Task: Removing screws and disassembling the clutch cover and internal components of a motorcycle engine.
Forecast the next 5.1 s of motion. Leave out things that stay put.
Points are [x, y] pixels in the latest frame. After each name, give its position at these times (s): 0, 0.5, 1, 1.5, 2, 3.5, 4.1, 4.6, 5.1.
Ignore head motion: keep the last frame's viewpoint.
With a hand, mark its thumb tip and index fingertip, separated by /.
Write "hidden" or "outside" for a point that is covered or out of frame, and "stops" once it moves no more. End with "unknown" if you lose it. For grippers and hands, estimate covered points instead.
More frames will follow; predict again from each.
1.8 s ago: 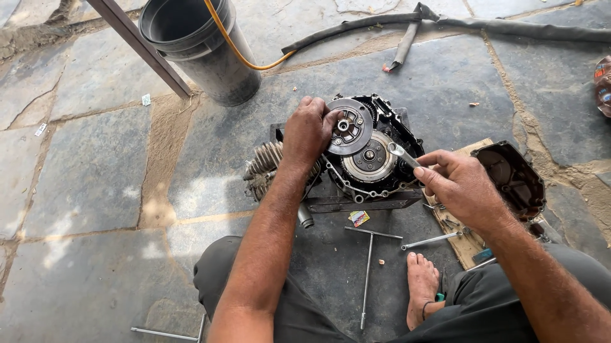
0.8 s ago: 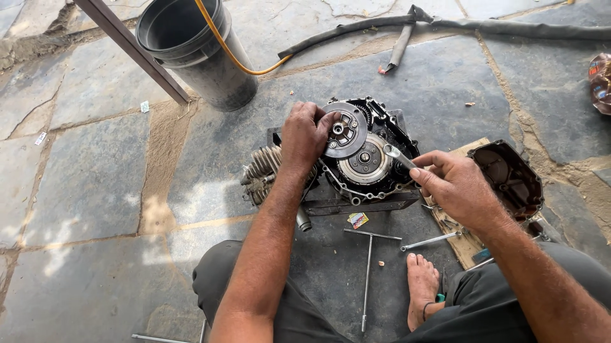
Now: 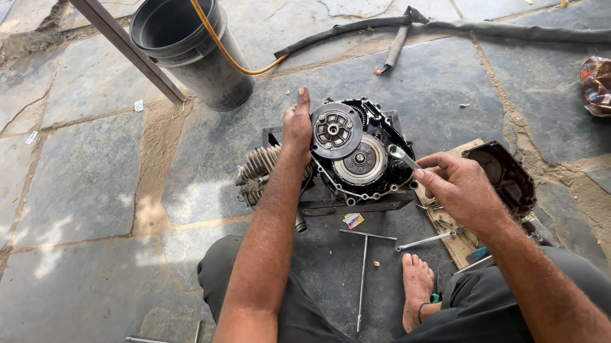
silver ring spanner: [416, 169] [422, 168] [420, 167] [416, 167] [414, 169] [415, 169] [422, 154] [427, 165] [428, 179]
left hand: [300, 88]/[303, 107] [307, 94]/[309, 108] [325, 121]/[325, 116] [330, 116]/[325, 105] [338, 121]/[329, 118] [329, 114]/[336, 103] [355, 138]/[350, 135] [402, 172]/[395, 174] [415, 188]/[405, 190]
right hand: [419, 174]/[418, 167] [424, 174]/[424, 167] [424, 172]/[423, 166] [420, 174]/[418, 167] [418, 175]/[416, 168] [418, 174]/[417, 168] [424, 159]/[423, 150] [402, 179]/[403, 173] [411, 190]/[414, 187]

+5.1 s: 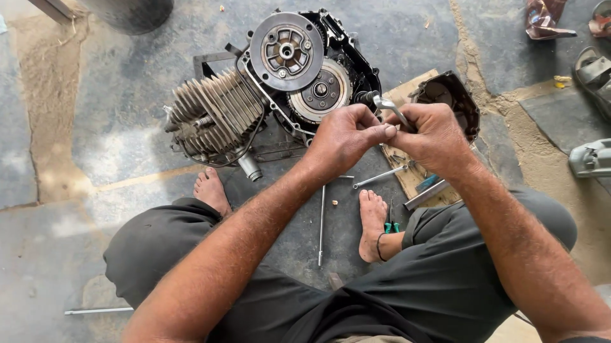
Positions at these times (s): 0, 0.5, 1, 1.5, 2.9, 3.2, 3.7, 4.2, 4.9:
silver ring spanner: [403, 119] [421, 150] [430, 148] [486, 54] [335, 147] [286, 152] [267, 151] [328, 120] [275, 157]
left hand: [391, 130]/[377, 133] [344, 121]/[329, 106] [305, 110]/[288, 87] [261, 78]/[244, 60] [294, 87]/[286, 89] [266, 58]/[237, 33] [287, 88]/[249, 38] [284, 92]/[252, 56] [286, 91]/[252, 53]
right hand: [384, 132]/[387, 129] [409, 151]/[416, 152] [416, 152]/[423, 152] [461, 64]/[468, 61] [320, 111]/[314, 118] [285, 113]/[280, 117] [276, 111]/[268, 117] [325, 125]/[329, 120] [271, 143]/[268, 149]

